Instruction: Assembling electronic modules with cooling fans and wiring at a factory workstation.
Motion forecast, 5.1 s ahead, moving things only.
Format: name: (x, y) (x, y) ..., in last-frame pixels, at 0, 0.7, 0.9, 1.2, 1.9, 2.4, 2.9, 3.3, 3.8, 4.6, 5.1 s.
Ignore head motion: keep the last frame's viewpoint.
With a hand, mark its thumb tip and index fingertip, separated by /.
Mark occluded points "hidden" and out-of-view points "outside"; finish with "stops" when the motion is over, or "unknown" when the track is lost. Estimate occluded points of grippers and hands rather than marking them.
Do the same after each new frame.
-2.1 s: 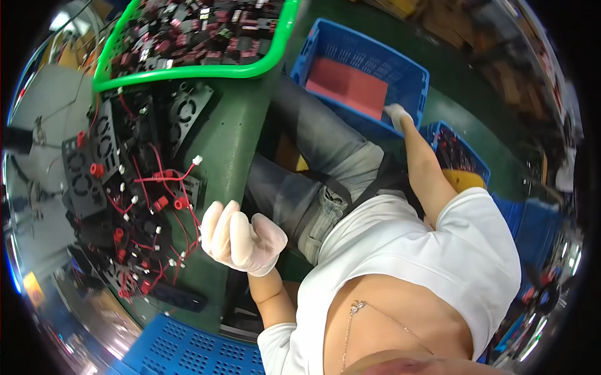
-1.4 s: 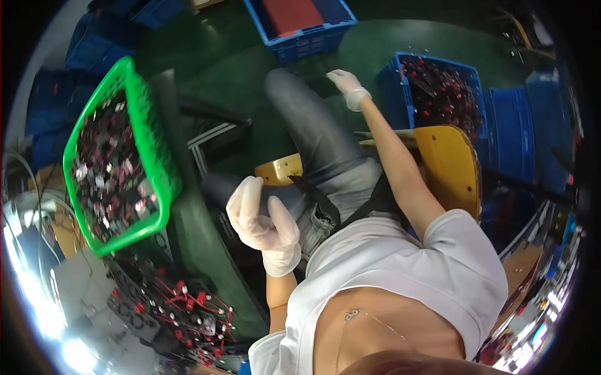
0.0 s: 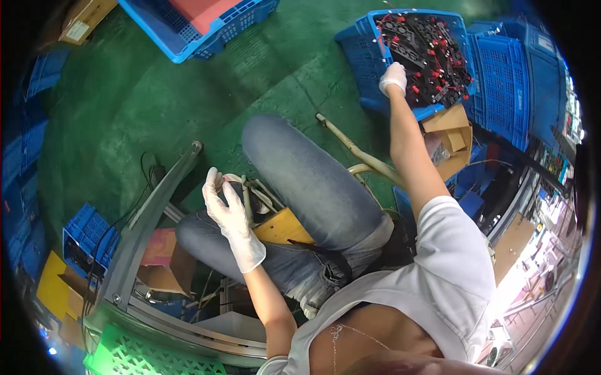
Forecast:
blue crate full of fan modules: (413, 61) (409, 57) (407, 59) (413, 60) (418, 79) (415, 83) (409, 83) (409, 87) (423, 90) (367, 80) (368, 74)
left hand: (224, 184)/(212, 169) (220, 186)/(210, 173) (215, 159)/(204, 144) (267, 60)/(271, 57) (302, 66)/(300, 68) (294, 84)/(293, 86) (383, 63)/(369, 42) (379, 63)/(361, 56) (392, 60)/(382, 52) (309, 63)/(300, 63) (297, 51)/(292, 59)
right hand: (389, 72)/(393, 69) (379, 75)/(390, 68) (380, 75)/(388, 69) (380, 70)/(391, 67) (376, 73)/(385, 68) (373, 69)/(384, 66) (419, 106)/(416, 119) (417, 110)/(416, 119) (421, 109)/(419, 112) (371, 117)/(368, 131) (369, 117)/(378, 126)

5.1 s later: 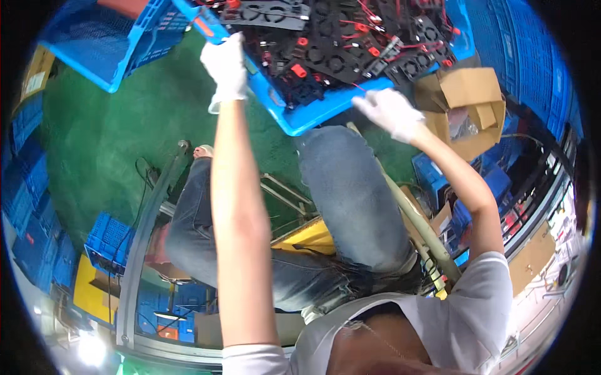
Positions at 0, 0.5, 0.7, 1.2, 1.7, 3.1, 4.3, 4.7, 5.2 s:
blue crate full of fan modules: (333, 47) (336, 32) (363, 20) (335, 21) (322, 19) outside stops
black dual-fan module: (266, 13) (266, 13) (266, 13) (266, 13) (266, 13) (275, 14) outside hidden hidden
left hand: (239, 33)/(233, 45) (231, 41)/(229, 46) (250, 26)/(247, 31) (242, 42)/(234, 47) (229, 63)/(222, 71) (249, 38)/(222, 23) (280, 17)/(220, 24) (290, 40)/(244, 34) (321, 53)/(285, 38)
right hand: (356, 100)/(372, 108) (456, 21)/(447, 20) (481, 22)/(474, 24) (465, 18)/(468, 18) outside unknown

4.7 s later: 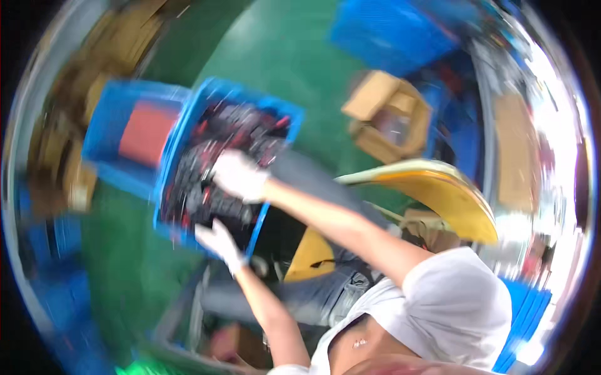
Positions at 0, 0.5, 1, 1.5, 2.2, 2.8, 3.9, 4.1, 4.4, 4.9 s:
black dual-fan module: hidden hidden hidden hidden (203, 215) (198, 231) (246, 232) stops
left hand: (214, 220)/(195, 224) (232, 217)/(214, 216) (236, 215)/(222, 211) (232, 233)/(227, 228) (203, 212)/(196, 213) (212, 224)/(197, 237) (253, 251)/(235, 233) (256, 240)/(238, 226) (251, 236)/(233, 225) (252, 237)/(240, 230)
right hand: (220, 176)/(224, 175) (258, 168)/(258, 167) (258, 170)/(258, 168) (251, 187)/(254, 186) (221, 134)/(212, 133) (255, 136)/(253, 124) (285, 171)/(267, 173) (285, 168)/(267, 171) (281, 169)/(265, 171) (291, 167)/(275, 172)

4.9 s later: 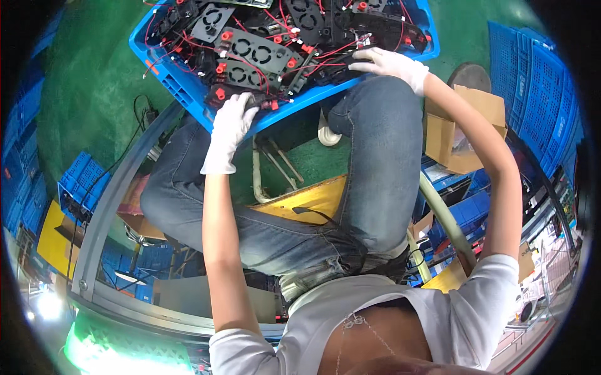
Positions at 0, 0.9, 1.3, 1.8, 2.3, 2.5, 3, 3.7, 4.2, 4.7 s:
black dual-fan module: (212, 22) (212, 22) (212, 22) (212, 22) (212, 22) (212, 22) (212, 22) (213, 23) (230, 29) (224, 34)
black dual-fan module: (338, 69) (354, 52) (363, 57) (371, 37) hidden hidden hidden hidden hidden hidden
black dual-fan module: (385, 27) (377, 30) (395, 33) (434, 20) (416, 17) hidden hidden hidden hidden hidden
left hand: (257, 112)/(250, 93) (363, 78)/(378, 56) (360, 76)/(359, 45) (352, 66)/(351, 40) (376, 30)/(377, 14) (378, 32)/(376, 22) (353, 15)/outside (233, 11)/(182, 29) (239, 14)/(234, 12) (231, 41)/(220, 31)
right hand: (373, 79)/(353, 67) (409, 46)/(409, 26) (417, 39)/(419, 29) (432, 18)/(427, 13) (417, 20)/(421, 2) (399, 17)/outside outside outside (229, 5)/outside (250, 18)/outside

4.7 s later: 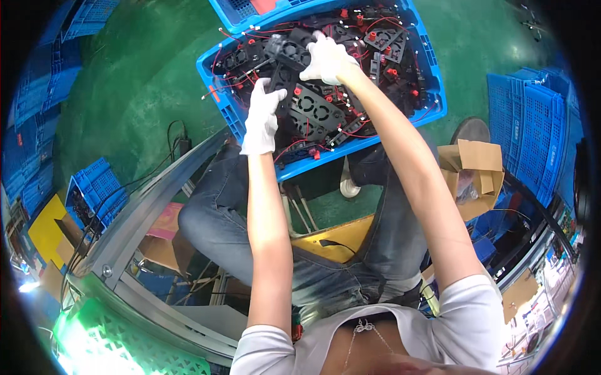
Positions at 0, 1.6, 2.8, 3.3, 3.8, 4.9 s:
black dual-fan module: hidden hidden hidden (263, 126) (265, 152) (273, 142)
left hand: (287, 92)/(277, 80) (258, 46)/(247, 39) outside (265, 139)/(253, 127) (258, 154)/(254, 150) (265, 154)/(257, 138)

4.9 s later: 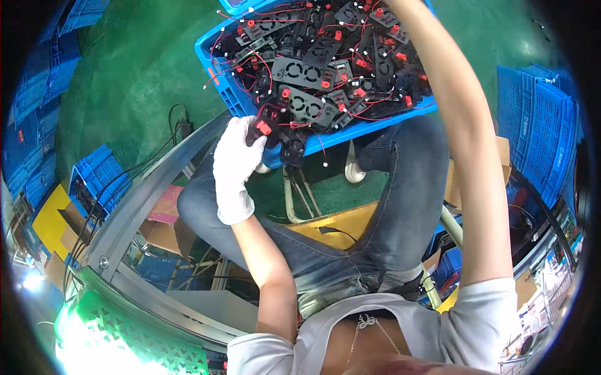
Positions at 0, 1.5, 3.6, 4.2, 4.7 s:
black dual-fan module: hidden hidden (265, 103) (267, 98) (249, 88)
left hand: (262, 139)/(254, 122) (220, 91)/(215, 84) (272, 125)/(263, 107) (281, 119)/(270, 100) (259, 97)/(250, 88)
right hand: outside outside (321, 6)/(312, 2) (321, 70)/(310, 50) outside

